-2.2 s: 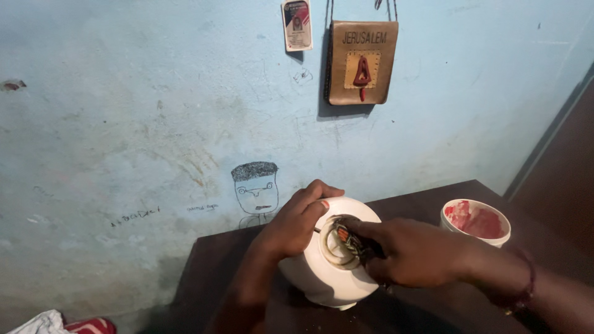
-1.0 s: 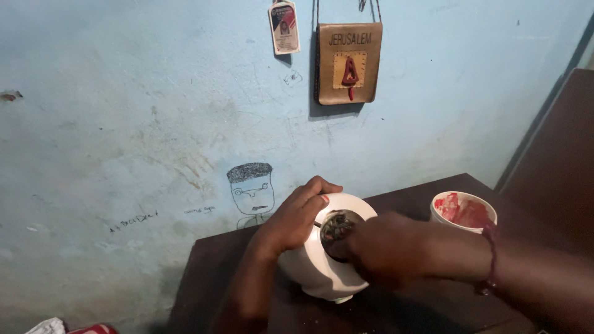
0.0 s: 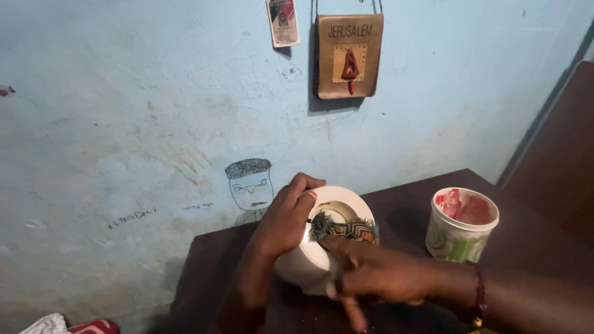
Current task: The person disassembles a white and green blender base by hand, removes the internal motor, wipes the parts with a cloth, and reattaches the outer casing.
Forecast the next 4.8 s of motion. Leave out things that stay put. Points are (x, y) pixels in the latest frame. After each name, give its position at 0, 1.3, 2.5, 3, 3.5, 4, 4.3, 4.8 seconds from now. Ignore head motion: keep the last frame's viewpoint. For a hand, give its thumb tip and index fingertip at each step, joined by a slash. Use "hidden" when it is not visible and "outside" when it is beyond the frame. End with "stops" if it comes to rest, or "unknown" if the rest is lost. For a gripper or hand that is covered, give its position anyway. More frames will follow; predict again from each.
dark patterned cloth: (343, 230) (345, 224) (338, 232) (385, 171) (373, 181) (350, 197) (345, 209) (340, 222)
left hand: (309, 192)/(318, 187) (323, 191)/(322, 175) (314, 195)/(329, 192) (316, 202)/(328, 193) (319, 200)/(330, 192) (317, 192)/(329, 189) (319, 191)/(330, 192) (328, 196)/(336, 197)
right hand: (334, 288)/(309, 251) (363, 214)/(366, 204) (378, 258)/(343, 258) (405, 175)/(398, 168) (384, 163)/(388, 161) (350, 225)/(353, 210) (350, 261)/(339, 235) (353, 266)/(351, 267)

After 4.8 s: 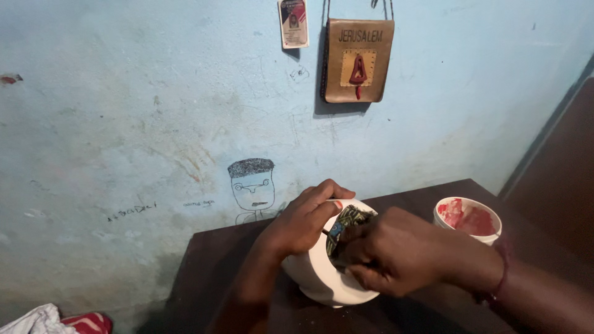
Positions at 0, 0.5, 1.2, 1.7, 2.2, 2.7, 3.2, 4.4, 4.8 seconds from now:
dark patterned cloth: (346, 228) (345, 213) (338, 218) (333, 229) (339, 219) (342, 224) (341, 223) (345, 223) (356, 237)
left hand: (335, 201)/(342, 203) (333, 195)/(343, 196) (324, 197)/(338, 196) (326, 197)/(338, 199) (326, 197)/(336, 196) (332, 199)/(340, 196) (329, 197)/(339, 199) (316, 199)/(328, 197) (316, 198)/(328, 198)
right hand: (357, 273)/(355, 273) (359, 236)/(349, 217) (347, 245)/(335, 226) (345, 258)/(324, 248) (361, 243)/(345, 219) (366, 258)/(345, 234) (354, 240)/(349, 227) (375, 244)/(346, 229) (385, 267)/(360, 261)

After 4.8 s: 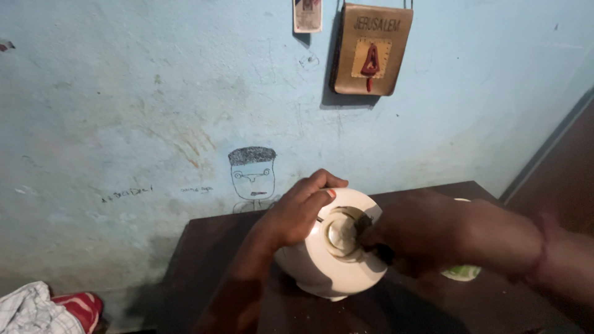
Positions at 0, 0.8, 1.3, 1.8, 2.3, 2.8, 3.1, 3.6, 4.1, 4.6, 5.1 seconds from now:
dark patterned cloth: (368, 232) (368, 255) (352, 259) (353, 257) (344, 243) (354, 242) (363, 242) (408, 196) (386, 211) (347, 210) (350, 210)
left hand: (328, 190)/(339, 190) (322, 196)/(334, 192) (334, 193)/(343, 191) (331, 192)/(344, 189) (332, 196)/(343, 193) (338, 197)/(345, 195) (339, 194)/(347, 190) (326, 188)/(338, 186) (326, 189)/(339, 188) (329, 190)/(340, 186) (337, 188)/(346, 185)
right hand: (397, 265)/(370, 256) (383, 286)/(353, 263) (369, 281)/(349, 261) (363, 298)/(348, 244) (351, 253)/(373, 237) (367, 238)/(371, 239) (369, 250)/(379, 245) (417, 194)/(409, 201) (391, 206)/(399, 212) (360, 235)/(340, 213) (356, 234)/(346, 210)

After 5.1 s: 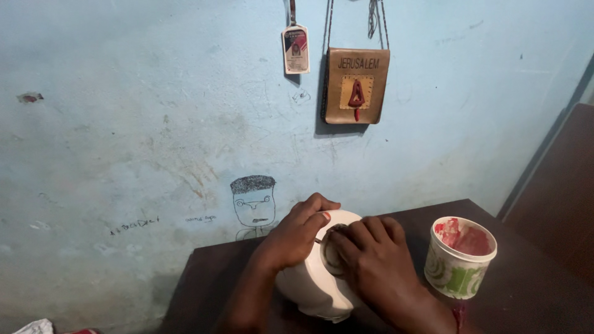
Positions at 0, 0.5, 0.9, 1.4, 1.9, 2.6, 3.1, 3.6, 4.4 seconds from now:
dark patterned cloth: (336, 233) (336, 232) (336, 230) (335, 227) (377, 195) (348, 233) (337, 226) (329, 224) (328, 225)
left hand: (324, 213)/(333, 210) (324, 213)/(331, 210) (320, 209)/(327, 209) (315, 207)/(323, 207) (306, 207)/(313, 208) (329, 212)/(334, 210) (323, 203)/(328, 205) (313, 204)/(322, 205) (309, 206)/(323, 206)
right hand: (343, 255)/(332, 233) (346, 254)/(335, 233) (349, 250)/(335, 229) (343, 246)/(331, 227) (382, 196)/(390, 179) (350, 240)/(357, 230) (342, 229)/(344, 220) (335, 236)/(326, 220) (341, 245)/(325, 222)

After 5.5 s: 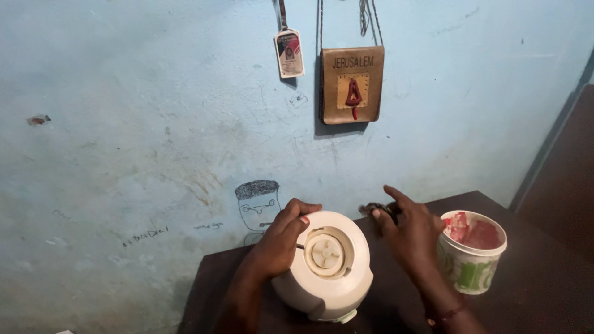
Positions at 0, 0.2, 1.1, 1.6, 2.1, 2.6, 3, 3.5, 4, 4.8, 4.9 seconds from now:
dark patterned cloth: (378, 212) (370, 209) (323, 238) (324, 239) (333, 236) (328, 247) (359, 223) (330, 257) (336, 260) (327, 257) (326, 253)
left hand: (303, 216)/(315, 213) (302, 216)/(316, 214) (307, 213)/(321, 212) (310, 214)/(321, 214) (309, 215)/(318, 214) (317, 217)/(326, 217) (320, 217)/(328, 217) (322, 217)/(334, 215) (324, 214)/(331, 216) (311, 210)/(321, 210) (312, 211)/(321, 210)
right hand: (377, 214)/(388, 191) (373, 208)/(372, 201) (328, 265)/(324, 248) (330, 265)/(326, 259) (339, 254)/(335, 237) (337, 271)/(337, 272) (376, 226)/(382, 212) (337, 275)/(324, 248) (358, 286)/(346, 275) (332, 291)/(325, 268) (341, 288)/(324, 262)

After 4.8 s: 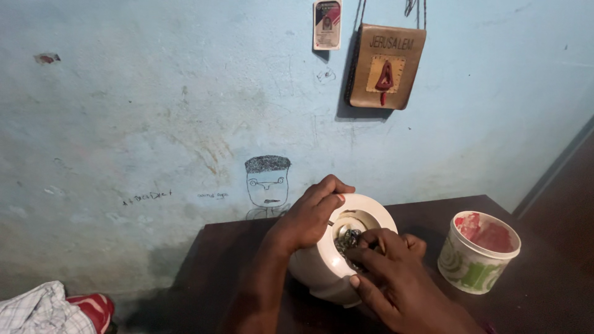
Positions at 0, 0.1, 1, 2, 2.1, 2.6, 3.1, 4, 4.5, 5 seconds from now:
dark patterned cloth: (351, 244) (349, 239) (366, 261) (396, 209) (407, 196) (371, 211) (360, 231) (357, 240) (373, 203) (365, 214)
left hand: (339, 194)/(346, 196) (339, 195)/(346, 195) (345, 203)/(350, 202) (346, 208)/(354, 205) (343, 203)/(350, 201) (339, 198)/(347, 199) (348, 200)/(352, 198) (349, 202)/(355, 198) (340, 197)/(345, 195) (341, 201)/(348, 198)
right hand: (354, 279)/(347, 255) (361, 277)/(345, 248) (378, 276)/(367, 256) (407, 213)/(401, 194) (419, 192)/(421, 176) (378, 234)/(383, 218) (375, 257)/(373, 222) (371, 258)/(384, 250) (385, 224)/(394, 204) (370, 244)/(366, 215)

